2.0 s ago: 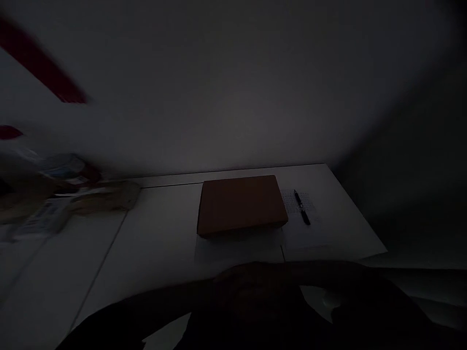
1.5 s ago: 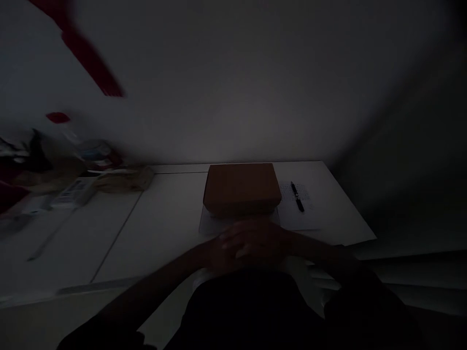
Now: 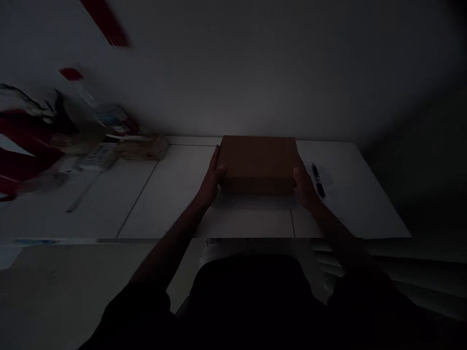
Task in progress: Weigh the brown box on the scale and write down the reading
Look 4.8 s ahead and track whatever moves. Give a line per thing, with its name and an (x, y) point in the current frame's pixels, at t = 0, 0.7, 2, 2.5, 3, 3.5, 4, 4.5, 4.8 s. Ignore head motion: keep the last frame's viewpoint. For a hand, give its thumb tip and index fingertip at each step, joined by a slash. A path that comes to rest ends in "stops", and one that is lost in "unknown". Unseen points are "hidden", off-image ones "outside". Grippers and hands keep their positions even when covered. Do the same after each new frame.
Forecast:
brown cardboard box: (259, 164) (261, 163) (160, 171) (167, 174) (170, 175) stops
left hand: (225, 166)/(221, 145) (225, 167)/(227, 148) (97, 197)/(102, 176) (107, 198)/(111, 177) (110, 201)/(113, 179) (106, 191)/(62, 156) (261, 189)/(280, 170) (319, 228)/(335, 223) (319, 227)/(331, 217)
right hand: (294, 168)/(289, 152) (290, 167)/(287, 152) (178, 162)/(183, 148) (185, 165)/(189, 150) (181, 165)/(187, 150) (213, 135)/(213, 138) (292, 133)/(290, 148) (321, 173)/(328, 175) (312, 179)/(315, 174)

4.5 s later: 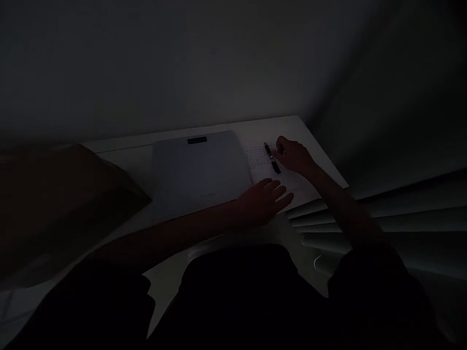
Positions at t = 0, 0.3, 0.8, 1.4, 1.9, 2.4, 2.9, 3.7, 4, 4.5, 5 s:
black pen: (272, 157) (271, 155) (281, 140) (283, 155) (280, 157) (279, 156) (280, 154) (280, 154) (281, 153) (298, 151) (277, 157)
right hand: (272, 151)/(279, 151) (266, 159)/(269, 153) (275, 135)/(274, 137) (257, 158)/(267, 162) (257, 158)/(266, 164) (257, 158)/(267, 164) (258, 157)/(267, 163) (259, 155)/(267, 162) (259, 156)/(267, 163) (276, 137)/(282, 143) (277, 147)/(269, 145)

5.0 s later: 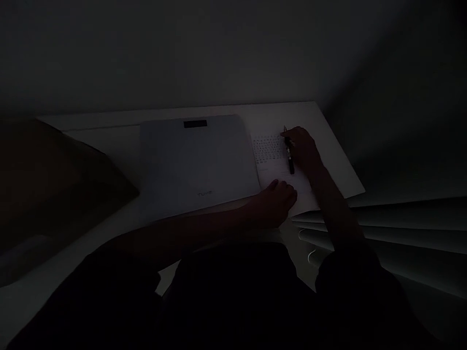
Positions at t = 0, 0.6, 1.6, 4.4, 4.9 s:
brown cardboard box: (53, 193) (53, 193) (53, 193) outside (68, 123)
left hand: (287, 207)/(292, 196) (288, 206)/(292, 196) (221, 220)/(228, 201) unknown
right hand: (290, 140)/(281, 137) (283, 145)/(274, 141) (265, 142)/(252, 140) outside/(25, 107) (171, 125)/(172, 90)

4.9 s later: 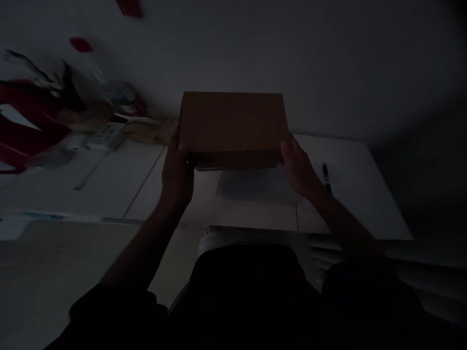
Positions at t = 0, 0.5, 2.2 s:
brown cardboard box: (233, 130) (264, 149) (263, 155)
right hand: (283, 140)/(276, 122) (309, 161)/(301, 148) (304, 172)/(301, 155)

